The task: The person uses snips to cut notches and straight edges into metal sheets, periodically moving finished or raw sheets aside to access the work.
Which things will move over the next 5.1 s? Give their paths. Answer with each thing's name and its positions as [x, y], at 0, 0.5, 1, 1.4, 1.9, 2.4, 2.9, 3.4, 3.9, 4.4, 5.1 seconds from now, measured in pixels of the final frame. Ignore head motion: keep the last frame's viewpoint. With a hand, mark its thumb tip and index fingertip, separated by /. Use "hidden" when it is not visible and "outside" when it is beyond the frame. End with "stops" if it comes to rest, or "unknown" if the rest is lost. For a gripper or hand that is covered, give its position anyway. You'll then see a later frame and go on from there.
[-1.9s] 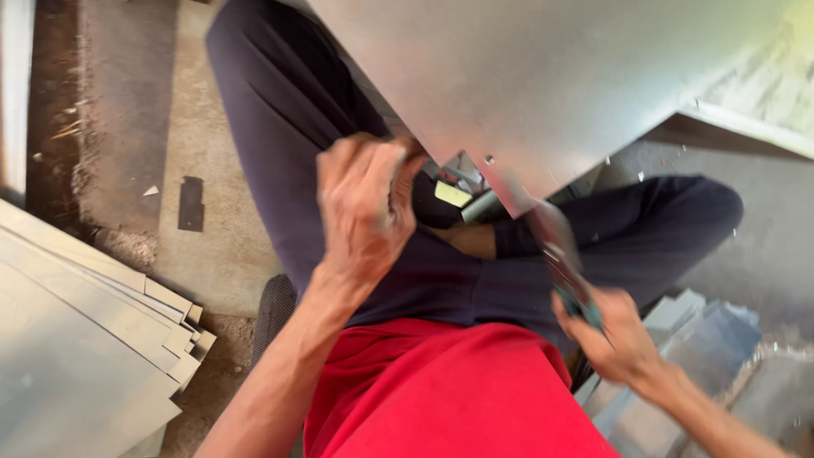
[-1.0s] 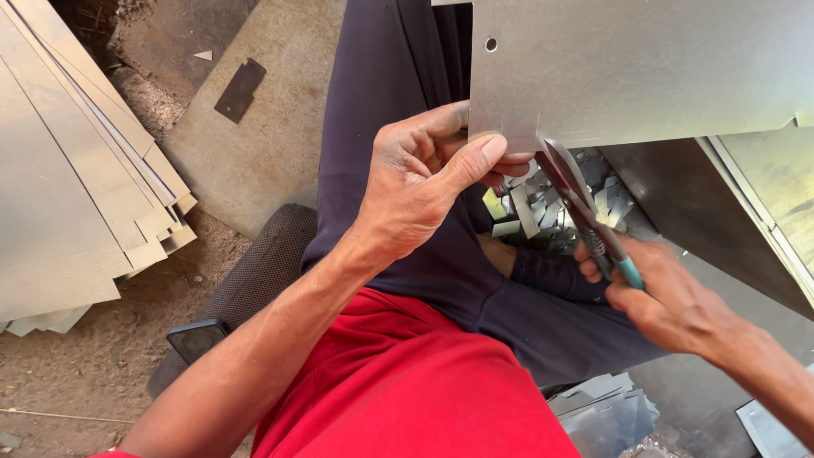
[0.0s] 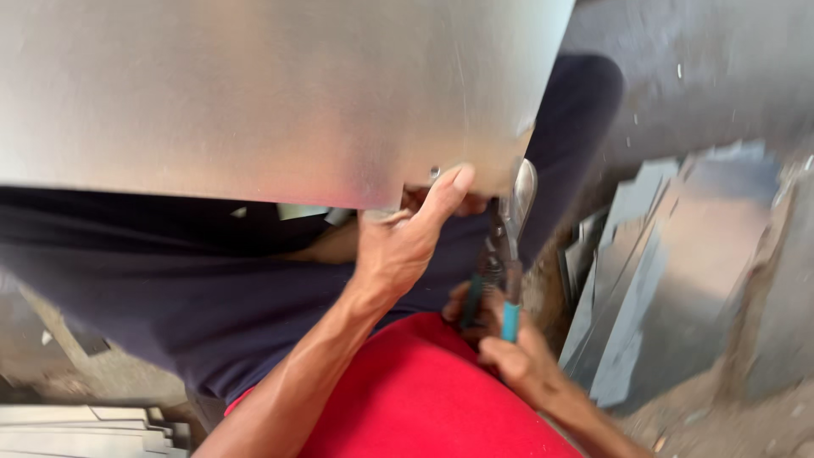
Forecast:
teal-handled tin snips: [505, 248] [501, 246] [517, 238] [479, 236] [485, 206] [504, 287] [492, 301] [481, 304] stops
large metal sheet with holes and embossed ring: [293, 95] [389, 111] [369, 123] [267, 167] [288, 163] [215, 110] [252, 2] outside outside [263, 33] [348, 122]
left hand: [463, 175]/[466, 165] [524, 171]/[517, 155] [512, 179]/[509, 167] [322, 245]/[327, 244] [299, 246]/[302, 222] [315, 217]/[302, 195] [412, 316]/[416, 310] outside [275, 94]/[308, 136] [192, 187]/[216, 226] [459, 199]/[519, 150]
right hand: [488, 342]/[461, 292] [492, 320]/[474, 268] [481, 304]/[460, 283] [483, 305]/[477, 296] [481, 277]/[475, 271] [517, 355]/[525, 339] [408, 316]/[394, 307] [346, 188]/[346, 208] [593, 254]/[586, 247] [636, 171]/[627, 172] [427, 199]/[410, 158]

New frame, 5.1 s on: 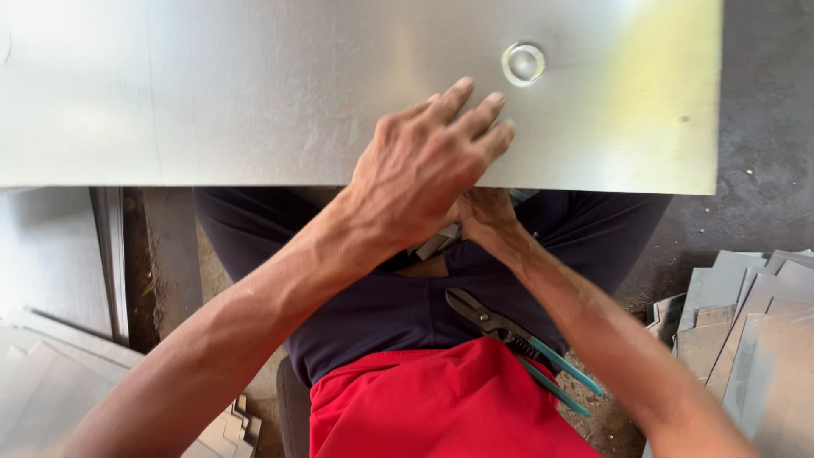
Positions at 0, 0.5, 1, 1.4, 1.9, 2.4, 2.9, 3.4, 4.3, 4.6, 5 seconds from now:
teal-handled tin snips: [511, 337] [511, 337] [511, 337] [511, 337] [511, 337] [511, 337] [511, 337] [518, 295] [457, 232] [460, 229] [550, 223]
large metal sheet with holes and embossed ring: [356, 92] [356, 85] [426, 77] [466, 80] [456, 88] [463, 90] [451, 97] [425, 97] [310, 171] [313, 181] [350, 129]
small dark metal marking gauge: hidden hidden [523, 212] [647, 191] [684, 219] [687, 212] [689, 205] [615, 217] stops
left hand: [450, 170]/[499, 123] [453, 153]/[494, 111] [516, 177]/[609, 112] [546, 142]/[619, 106] [525, 158]/[589, 127] [556, 146]/[627, 105] [529, 160]/[594, 125] [547, 121]/[547, 142] [341, 248]/[342, 253] [335, 251]/[339, 235] [415, 173]/[433, 171]
right hand: [454, 206]/[440, 166] [465, 199]/[442, 163] [528, 208]/[535, 195] [650, 175]/[662, 168] [693, 200]/[691, 191] [593, 191]/[601, 187] [673, 190]/[676, 190] [573, 332]/[575, 321] [504, 277]/[475, 257] [502, 268]/[500, 261] [552, 311]/[530, 270]

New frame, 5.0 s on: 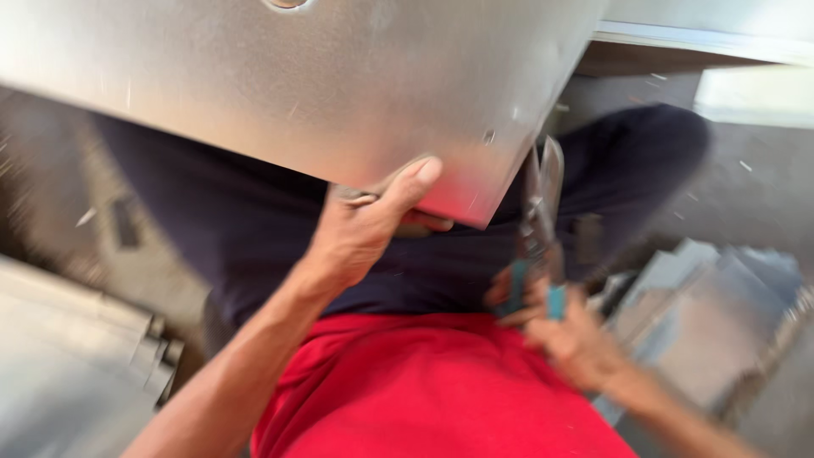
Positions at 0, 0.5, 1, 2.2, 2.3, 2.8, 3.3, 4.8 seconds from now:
teal-handled tin snips: [539, 235] [512, 258] [523, 245] [590, 266] [588, 271] [602, 235] [560, 167] [456, 220]
large metal sheet with holes and embossed ring: [331, 83] [425, 106] [407, 107] [373, 67] [376, 58] [449, 2] outside [349, 104]
left hand: [424, 171]/[435, 164] [530, 171]/[522, 157] [512, 186]/[509, 182] [543, 135]/[537, 130] [554, 130]/[551, 126] [533, 129]/[537, 136] [607, 100]/[595, 87] [372, 212]/[357, 174]
right hand: [535, 334]/[507, 279] [483, 333]/[468, 278] [483, 309]/[471, 284] [554, 321]/[543, 312] [546, 330]/[537, 317] [558, 296]/[540, 249] [521, 225]/[510, 214] [517, 266]/[480, 224]

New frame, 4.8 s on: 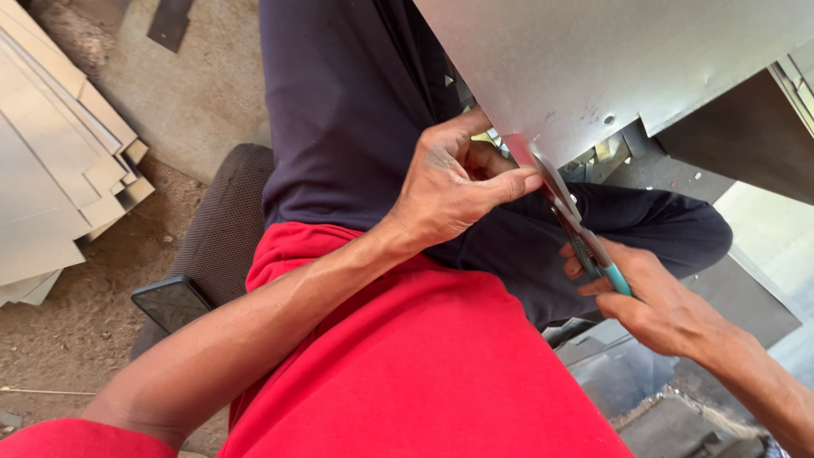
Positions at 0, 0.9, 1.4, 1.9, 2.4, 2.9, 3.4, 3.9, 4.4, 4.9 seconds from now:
teal-handled tin snips: [579, 229] [587, 265] [656, 269] [662, 268] [638, 266] [662, 263] [680, 252] [685, 261] [666, 278] [545, 226]
large metal sheet with holes and embossed ring: [598, 61] [599, 68] [681, 51] [691, 48] [672, 71] [667, 86] [629, 51] [630, 44] [514, 6] outside
left hand: [534, 178]/[535, 133] [523, 168]/[530, 141] [717, 195]/[715, 187] [663, 138]/[652, 131] [652, 126]/[651, 143] [673, 142]/[670, 140] [700, 193]/[698, 179] [740, 182]/[718, 186] outside [515, 95]/[526, 73]
right hand: [595, 297]/[566, 241] [585, 324]/[571, 295] [577, 318]/[565, 287] [582, 307]/[567, 293] [595, 335]/[574, 297] [637, 319]/[626, 312] [579, 292]/[574, 260] [632, 313]/[637, 306] [573, 302]/[573, 291] [548, 312]/[516, 270]

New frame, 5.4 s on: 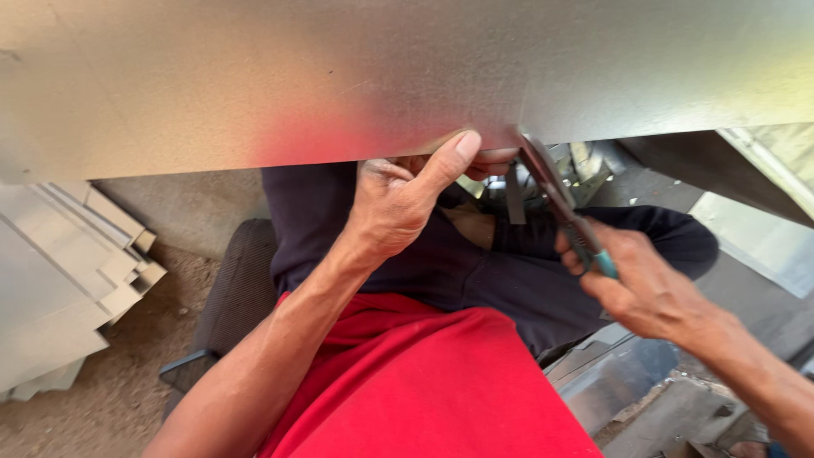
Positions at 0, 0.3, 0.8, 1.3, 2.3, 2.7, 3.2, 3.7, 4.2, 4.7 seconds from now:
teal-handled tin snips: [562, 204] [588, 206] [614, 233] [641, 259] [567, 339] stops
large metal sheet with holes and embossed ring: [382, 76] [420, 72] [475, 89] [444, 72] [455, 45] [622, 95] [600, 83] [599, 42] [617, 53] [575, 40]
small dark metal marking gauge: [632, 296] [632, 296] [632, 296] [632, 296] [632, 296] [677, 233] [660, 227] [672, 222] [685, 217] [578, 311]
left hand: [467, 148]/[487, 148] [483, 142]/[492, 134] [624, 179]/[624, 162] [670, 153]/[643, 163] [364, 176]/[372, 168] [620, 221]/[586, 250] [611, 228]/[585, 243] [604, 215]/[582, 224] [613, 226]/[591, 238] [564, 210]/[545, 214]
right hand: [591, 281]/[573, 252] [629, 268]/[611, 260] [537, 305]/[525, 295] [607, 315]/[614, 303] [641, 281]/[684, 277] [746, 256]/[776, 250] [723, 248]/[736, 248] [615, 314]/[619, 297] [773, 242]/[784, 233] [592, 360]/[602, 334]

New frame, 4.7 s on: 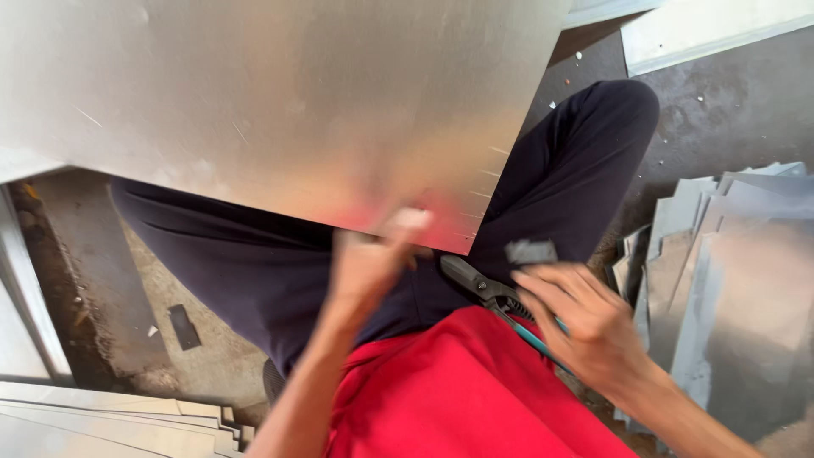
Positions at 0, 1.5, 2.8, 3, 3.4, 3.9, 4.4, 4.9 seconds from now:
teal-handled tin snips: [496, 300] [555, 234] [414, 253] [393, 259] [403, 249] [402, 235] [519, 217] [425, 256]
large metal sheet with holes and embossed ring: [293, 102] [431, 118] [263, 165] [273, 157] [309, 138] [301, 134] [257, 140] [139, 215]
small dark metal marking gauge: [532, 252] [505, 243] stops
small rectangular metal offcut: hidden hidden hidden [287, 253] [322, 243] [287, 248] hidden hidden
left hand: [407, 208]/[405, 216] [543, 161]/[544, 167] [280, 273]/[292, 266] [298, 273]/[308, 270] [333, 261]/[337, 264] [299, 264]/[282, 267] [320, 255]/[270, 221] [171, 300]/[184, 285]
right hand: [537, 302]/[526, 274] [544, 306]/[531, 305] [452, 305]/[445, 299] [439, 308]/[421, 298] [446, 297]/[437, 287] [455, 282]/[451, 276] [541, 260]/[524, 261] [471, 288]/[437, 271]

